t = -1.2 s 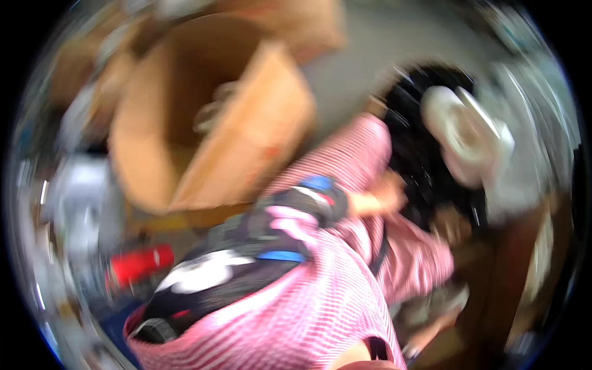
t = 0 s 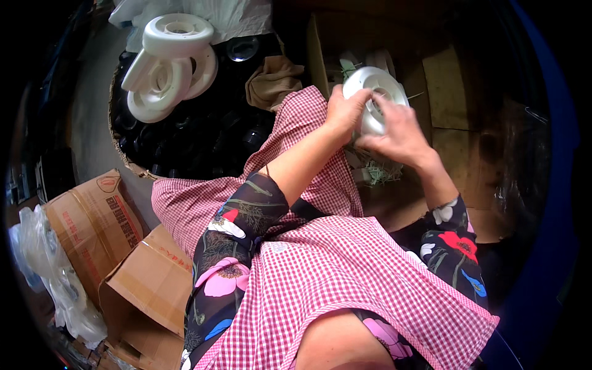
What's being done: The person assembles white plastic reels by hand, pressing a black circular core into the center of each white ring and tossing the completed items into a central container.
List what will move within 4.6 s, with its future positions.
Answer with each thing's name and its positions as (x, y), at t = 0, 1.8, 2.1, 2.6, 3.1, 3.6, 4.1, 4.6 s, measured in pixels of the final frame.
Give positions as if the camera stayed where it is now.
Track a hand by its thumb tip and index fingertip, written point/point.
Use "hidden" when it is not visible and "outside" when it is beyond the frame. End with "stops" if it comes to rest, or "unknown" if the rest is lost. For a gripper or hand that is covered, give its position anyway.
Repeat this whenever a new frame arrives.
white plastic ring: (376, 95) (154, 33) stops
white plastic ring: hidden (340, 101) (349, 96) (214, 142) (221, 139) stops
white plastic ring: hidden hidden hidden hidden (363, 98) (351, 93) (355, 98) (265, 64)
left hand: (367, 91)/(352, 86) (355, 112)/(336, 103) (353, 99)/(338, 96) (194, 134)/(172, 133) (344, 88)/(321, 88) (352, 100)/(325, 95) (356, 110)/(334, 96) (249, 61)/(237, 57)
right hand: (363, 135)/(375, 97) (333, 137)/(340, 124) (363, 127)/(367, 98) (345, 84)/(350, 79) (392, 78)/(376, 75) (349, 134)/(363, 105) (330, 132)/(340, 120) (379, 106)/(385, 101)

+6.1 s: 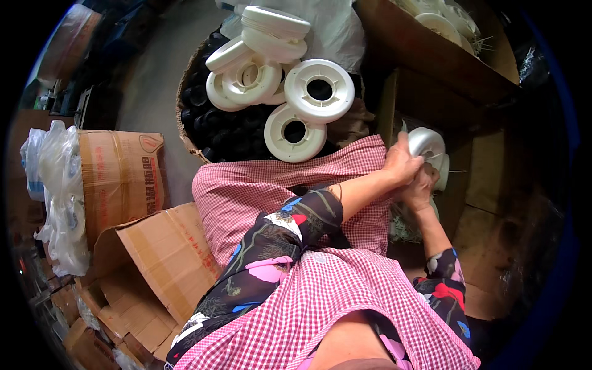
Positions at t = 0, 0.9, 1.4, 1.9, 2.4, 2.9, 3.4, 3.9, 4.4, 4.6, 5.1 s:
white plastic ring: (424, 150) (320, 90) stops
white plastic ring: hidden hidden (412, 136) (428, 150) (418, 137) (264, 5) (300, 11) stops
white plastic ring: hidden hidden hidden hidden hidden (434, 171) (441, 158) (425, 147) (447, 177) (436, 160) (306, 159)
left hand: (423, 157)/(408, 140) (406, 139)/(402, 143) (408, 137)/(398, 143) (425, 147)/(411, 137) (412, 134)/(398, 128) outside (435, 147)/(416, 112) (423, 156)/(408, 124) (328, 124)/(316, 114) (264, 128)/(247, 128) (264, 164)/(263, 156)
right hand: (400, 176)/(415, 158) (416, 119)/(420, 122) (411, 145)/(419, 143) (414, 177)/(429, 151) (427, 156)/(445, 130) (435, 168)/(442, 174) (433, 186)/(440, 169) (403, 169)/(418, 155) (432, 179)/(444, 173) (429, 174)/(438, 159) (346, 139)/(314, 144)

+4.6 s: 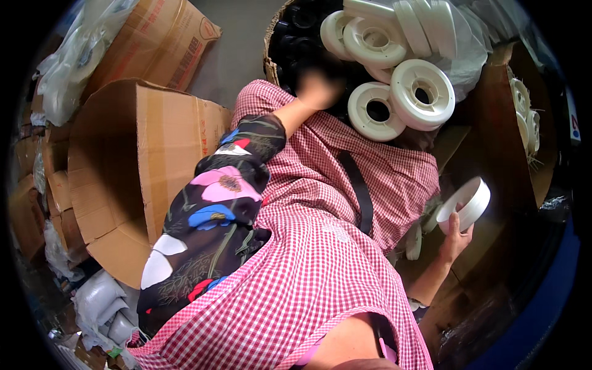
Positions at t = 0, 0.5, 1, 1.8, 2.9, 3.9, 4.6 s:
white plastic ring: (426, 123) (426, 123) (426, 123) (426, 123) (426, 123) (426, 123) (432, 104)
white plastic ring: (422, 93) (422, 93) (422, 93) (427, 94) (371, 138) (376, 144) (78, 148)
white plastic ring: (463, 205) (386, 137) (352, 139) (103, 111) hidden hidden hidden
black circular core: hidden (360, 99) hidden hidden (356, 130) (361, 133) (78, 147)
left hand: (346, 85)/(326, 75) (352, 115)/(354, 108) (344, 133)/(361, 116) (99, 114)/(96, 98) (355, 149)/(358, 109) (369, 160)/(374, 116) (289, 43)/(308, 39)
right hand: (455, 212)/(463, 205) (434, 145)/(396, 129) (353, 199)/(368, 134) (420, 111)/(435, 93) (381, 153)/(382, 127) (381, 151)/(387, 127) (417, 126)/(433, 110)

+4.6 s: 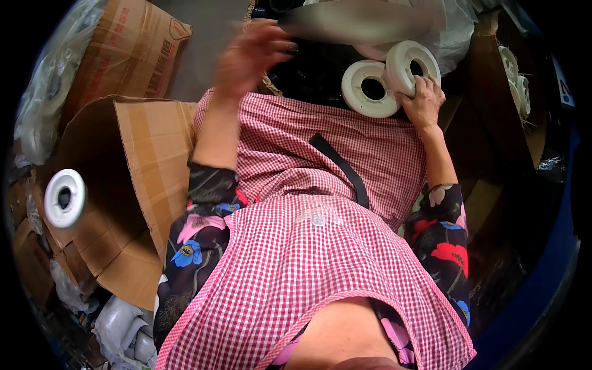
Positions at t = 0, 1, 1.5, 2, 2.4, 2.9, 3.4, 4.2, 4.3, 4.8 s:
white plastic ring: (372, 89) (372, 89) (372, 89) (371, 89) (371, 89) (378, 105) (356, 119) (366, 124) (365, 124) (67, 196)
white plastic ring: (413, 68) (369, 117) (369, 120) (152, 72) (107, 209) hidden hidden hidden hidden hidden
black circular core: hidden (352, 107) (353, 109) (146, 54) (105, 209) hidden hidden hidden hidden hidden
black circular core: hidden hidden hidden hidden (321, 59) (341, 67) (346, 83) (353, 112) (352, 112) hidden
left hand: (256, 31)/(276, 24) (359, 130)/(352, 93) (370, 120)/(363, 95) (149, 78)/(173, 38) (320, 66)/(315, 53) (339, 77)/(337, 63) (351, 97)/(358, 96) (361, 131)/(359, 97) (357, 131)/(360, 95) (145, 70)/(158, 44)
right hand: (401, 93)/(415, 74) (382, 151)/(373, 111) (366, 175)/(381, 104) (372, 104)/(380, 96) (364, 118)/(376, 94) (402, 115)/(382, 98) (358, 163)/(361, 129) (375, 115)/(364, 116) (372, 131)/(363, 143) (426, 14)/(436, 16)

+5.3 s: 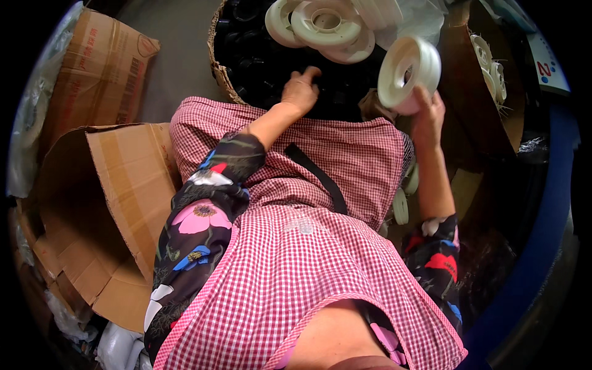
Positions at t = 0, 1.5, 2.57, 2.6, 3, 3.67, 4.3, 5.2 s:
white plastic ring: (381, 11) hidden (389, 11) (392, 11) (418, 30) (362, 121) (347, 130) (60, 180)
white plastic ring: (409, 74) (362, 122) (45, 281) (55, 284) hidden hidden hidden hidden
black circular core: hidden hidden hidden hidden hidden (346, 110) (251, 113) (29, 192)
left hand: (313, 84)/(314, 71) (356, 131)/(350, 94) (80, 123)/(79, 142) (76, 123)/(74, 154) (330, 91)/(319, 82) (353, 128)/(349, 95) (344, 108)/(355, 107) (109, 100)/(132, 60)
right hand: (419, 86)/(412, 80) (377, 152)/(379, 98) (400, 9)/(404, 8) (399, 3)/(402, 2) (410, 38)/(417, 35) (389, 130)/(365, 106) (346, 174)/(353, 134) (375, 21)/(377, 16)

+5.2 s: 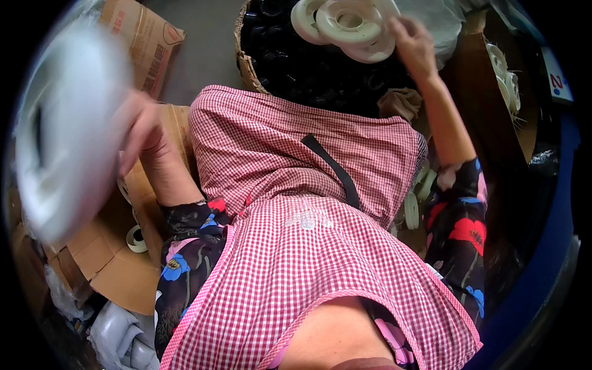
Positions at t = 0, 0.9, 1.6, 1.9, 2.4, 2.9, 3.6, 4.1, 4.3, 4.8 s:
white plastic ring: (388, 15) (366, 111) (374, 113) (366, 119) (351, 98) (35, 274) hidden hidden hidden hidden
white plastic ring: (349, 21) (349, 21) (349, 21) (349, 21) (349, 21) (355, 19) (372, 82) (360, 98) (353, 105) (358, 114)
black circular core: hidden (356, 103) (355, 101) (351, 104) (333, 88) hidden hidden hidden hidden hidden
black circular core: hidden hidden hidden hidden hidden hidden hidden (322, 63) (343, 97) (340, 106)
left hand: (132, 66)/(158, 33) (351, 95)/(354, 90) (370, 116)/(358, 91) (365, 116)/(358, 97) (354, 99)/(342, 73) (140, 26)/(156, 10) (281, 54)/(273, 47) (325, 72)/(318, 63) (344, 111)/(342, 96) (352, 113)/(346, 86)
right hand: (390, 21)/(392, 17) (404, 117)/(370, 104) (393, 128)/(384, 97) (372, 112)/(359, 115) (371, 91)/(355, 86) (347, 40)/(356, 18) (386, 97)/(378, 86) (386, 106)/(368, 91) (383, 114)/(363, 94) (364, 154)/(370, 93)

